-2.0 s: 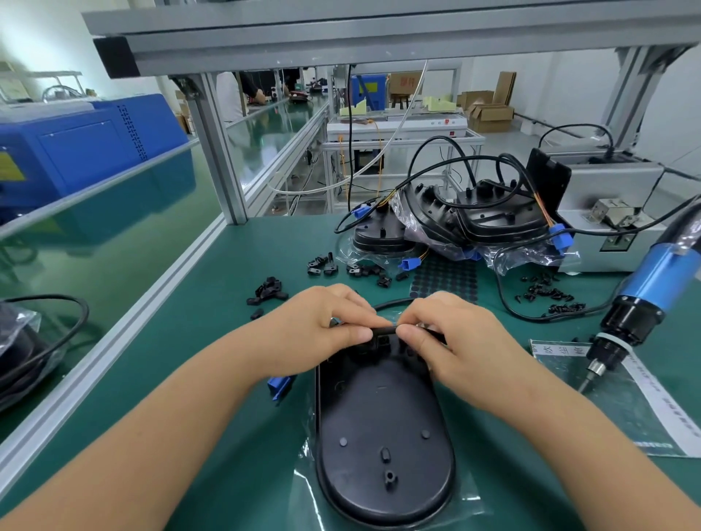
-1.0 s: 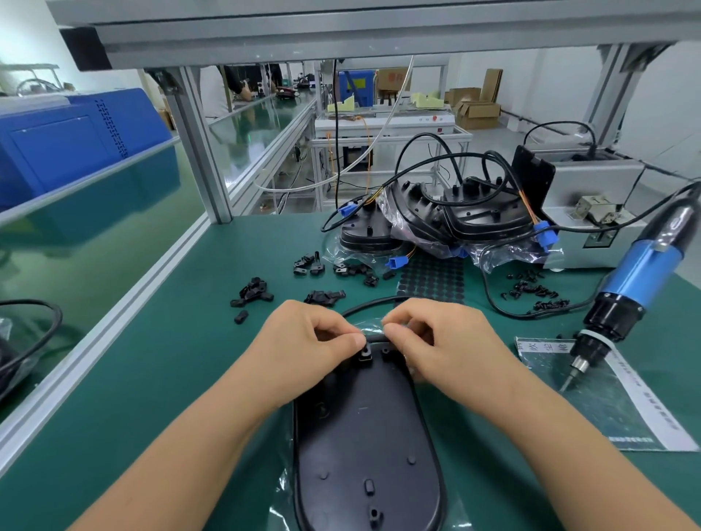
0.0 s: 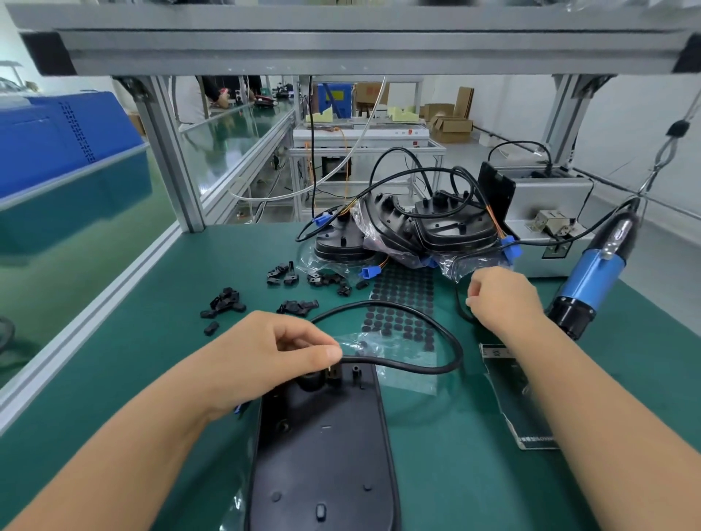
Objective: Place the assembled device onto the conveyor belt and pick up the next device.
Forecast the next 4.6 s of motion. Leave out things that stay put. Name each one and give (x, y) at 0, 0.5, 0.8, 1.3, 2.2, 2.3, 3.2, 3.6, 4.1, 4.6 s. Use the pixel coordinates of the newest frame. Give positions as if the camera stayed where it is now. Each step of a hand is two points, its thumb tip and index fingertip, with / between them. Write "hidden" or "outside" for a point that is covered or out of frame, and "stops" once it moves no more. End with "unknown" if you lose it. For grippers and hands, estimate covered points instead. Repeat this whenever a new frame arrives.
blue and black electric screwdriver: (589, 281) (589, 281) (589, 281) (585, 284) (541, 213) (534, 212) (449, 189) (423, 202) (398, 209) (390, 215)
small black screw: hidden (443, 296) (456, 304) (459, 318) (391, 331) (383, 331) (340, 353) (331, 357) (311, 363) (307, 368)
left hand: (342, 354)/(347, 347) (445, 307)/(453, 287) (448, 309)/(463, 300) (449, 322)/(468, 315) (383, 339)/(392, 333) (377, 341)/(388, 331) (335, 348)/(329, 360) (335, 357)/(324, 364) (331, 361)/(324, 366) (327, 358)/(332, 369)
right hand: (479, 296)/(474, 294) (439, 301)/(430, 298) (493, 300)/(486, 306) (605, 265)/(569, 289) (557, 201)/(502, 199) (543, 195)/(491, 199) (428, 185)/(415, 191) (443, 191)/(380, 203) (413, 197)/(358, 207) (406, 202)/(358, 214)

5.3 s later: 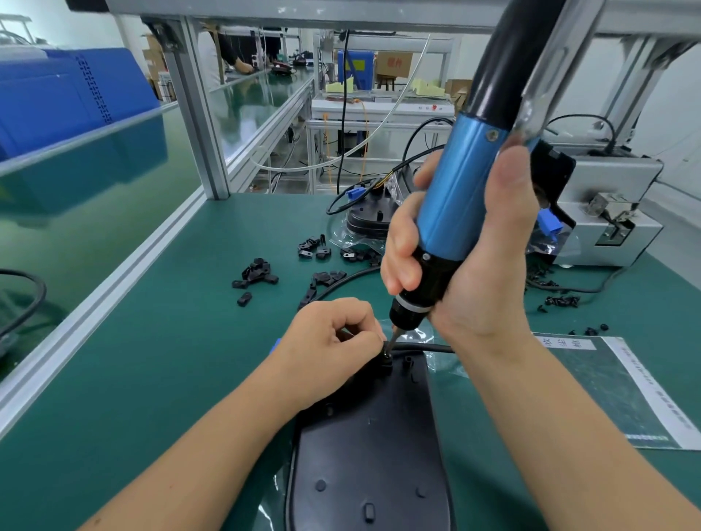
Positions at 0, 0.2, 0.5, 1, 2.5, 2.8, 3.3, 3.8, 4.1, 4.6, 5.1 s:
blue and black electric screwdriver: (466, 181) (452, 182) (455, 181) (449, 177) (661, 273) (654, 276) stops
clear sheet of black adhesive dots: hidden hidden hidden hidden (449, 294) (444, 293) (427, 302) (427, 302) (431, 303) (430, 305) (436, 293)
black adhesive dot: hidden hidden hidden hidden hidden hidden (442, 281) (444, 278) (447, 278) (450, 280) (333, 399)
left hand: (381, 337)/(374, 349) (376, 336)/(372, 353) (376, 335)/(374, 352) (377, 337)/(370, 353) (450, 317)/(401, 294) (428, 311)/(427, 300) (435, 300)/(444, 292) (436, 294)/(447, 288) (437, 291)/(450, 286) (440, 293)/(453, 287) (301, 281)/(314, 272)
right hand: (498, 147)/(407, 188) (525, 159)/(386, 189) (486, 151)/(389, 198) (497, 146)/(401, 188) (679, 250)/outside (479, 281)/(467, 276) (441, 282)/(437, 276) (441, 278)/(449, 278) (445, 274)/(448, 278) (454, 277)/(453, 285) (337, 387)/(342, 408)

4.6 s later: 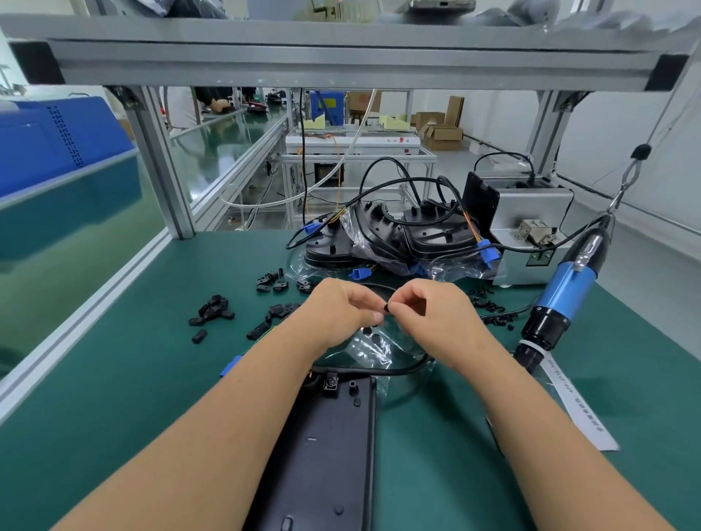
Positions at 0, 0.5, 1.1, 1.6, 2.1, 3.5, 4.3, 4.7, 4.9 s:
black oval device with cable: (320, 465) (320, 465) (320, 465) (320, 465) (320, 465) (320, 465) (207, 460) (16, 344) (12, 287)
black adhesive dot: (387, 308) (265, 428) (275, 424) (270, 430) (274, 429) (274, 429) hidden hidden hidden
left hand: (381, 320)/(390, 314) (250, 316)/(261, 307) (243, 329)/(257, 323) (245, 330)/(260, 324) (272, 342)/(253, 349) (239, 317)/(249, 295) (167, 439)/(168, 405) outside outside
right hand: (390, 304)/(389, 312) (268, 416)/(272, 436) (273, 413)/(277, 435) (264, 417)/(274, 425) (387, 321)/(390, 335) (361, 439)/(353, 435) (230, 457)/(230, 441) (83, 330)/(103, 283) (85, 310)/(105, 279)

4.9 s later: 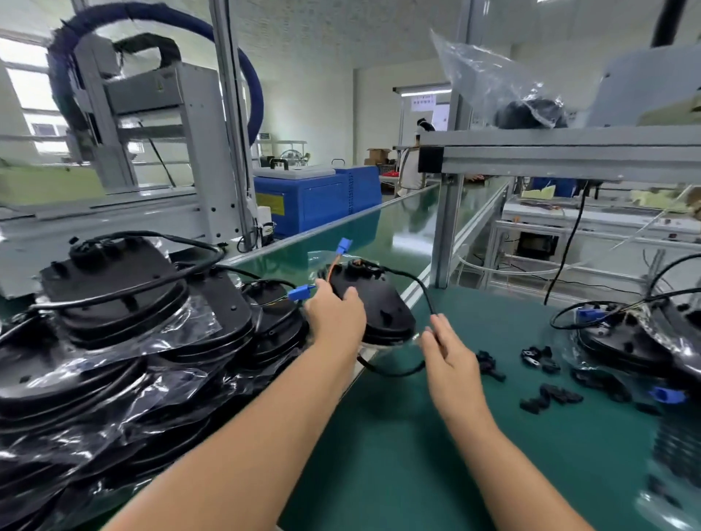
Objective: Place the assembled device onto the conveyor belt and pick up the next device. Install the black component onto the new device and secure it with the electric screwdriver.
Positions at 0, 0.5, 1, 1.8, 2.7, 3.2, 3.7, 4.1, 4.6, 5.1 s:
black oval device with cable: (372, 301) (331, 305) (340, 305) hidden (328, 298) stops
black oval device with cable: (681, 328) (681, 328) (681, 328) outside (661, 432) outside outside outside outside outside
small black cable clamp: hidden hidden hidden hidden hidden hidden hidden hidden (686, 465) (698, 474)
left hand: (345, 289)/(328, 290) (323, 286)/(293, 288) (364, 294)/(337, 277) outside/(663, 324) (667, 408)/(651, 409) (670, 497)/(651, 515) (639, 516)/(569, 530) (525, 414)/(518, 418) (669, 471)/outside (666, 457)/outside
right hand: (422, 334)/(429, 314) (412, 351)/(398, 343) (467, 357)/(453, 352) outside outside outside outside outside outside outside

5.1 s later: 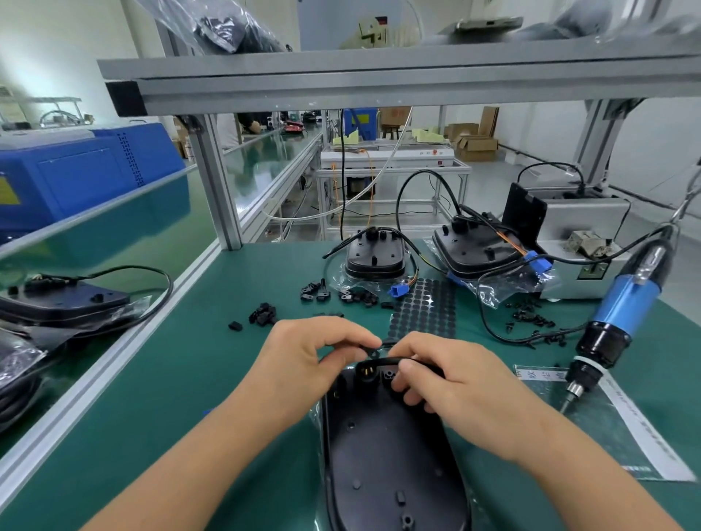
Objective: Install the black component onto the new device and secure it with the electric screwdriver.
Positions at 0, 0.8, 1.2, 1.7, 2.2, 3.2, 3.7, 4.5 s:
black oval device with cable: (392, 454) (392, 457) (392, 456) (396, 462) (387, 475) (361, 485) stops
blue and black electric screwdriver: (625, 307) (625, 307) (625, 307) (625, 307) (625, 307) (625, 307) (618, 308) (613, 266)
small black cable clamp: (372, 353) (382, 354) (390, 356) (393, 365) (391, 383) hidden hidden hidden
left hand: (358, 347)/(381, 336) (385, 345)/(390, 353) (384, 356)/(394, 340) (390, 361)/(395, 361) (390, 365)/(386, 375) (518, 315)/(525, 322) (506, 315)/(519, 317) (478, 343)/(475, 341)
right hand: (402, 361)/(383, 364) (406, 349)/(406, 365) (406, 356)/(403, 368) (399, 361)/(395, 369) (413, 368)/(410, 371) (625, 325)/(634, 335) (620, 319)/(635, 320) (644, 246)/(583, 256)

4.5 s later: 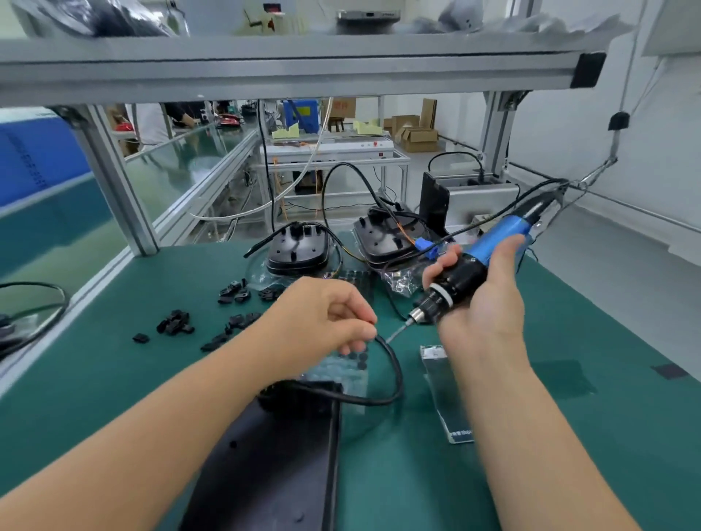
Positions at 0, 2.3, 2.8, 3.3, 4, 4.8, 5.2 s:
blue and black electric screwdriver: (490, 247) hidden hidden (319, 243) (251, 254) (485, 263) (501, 280)
small black screw: (378, 334) hidden hidden (265, 399) hidden hidden hidden
left hand: (373, 331)/(371, 328) (293, 377)/(293, 384) (293, 374)/(284, 389) (295, 374)/(282, 394) (293, 374)/(283, 400) (293, 363)/(284, 398) (333, 366)/(287, 349)

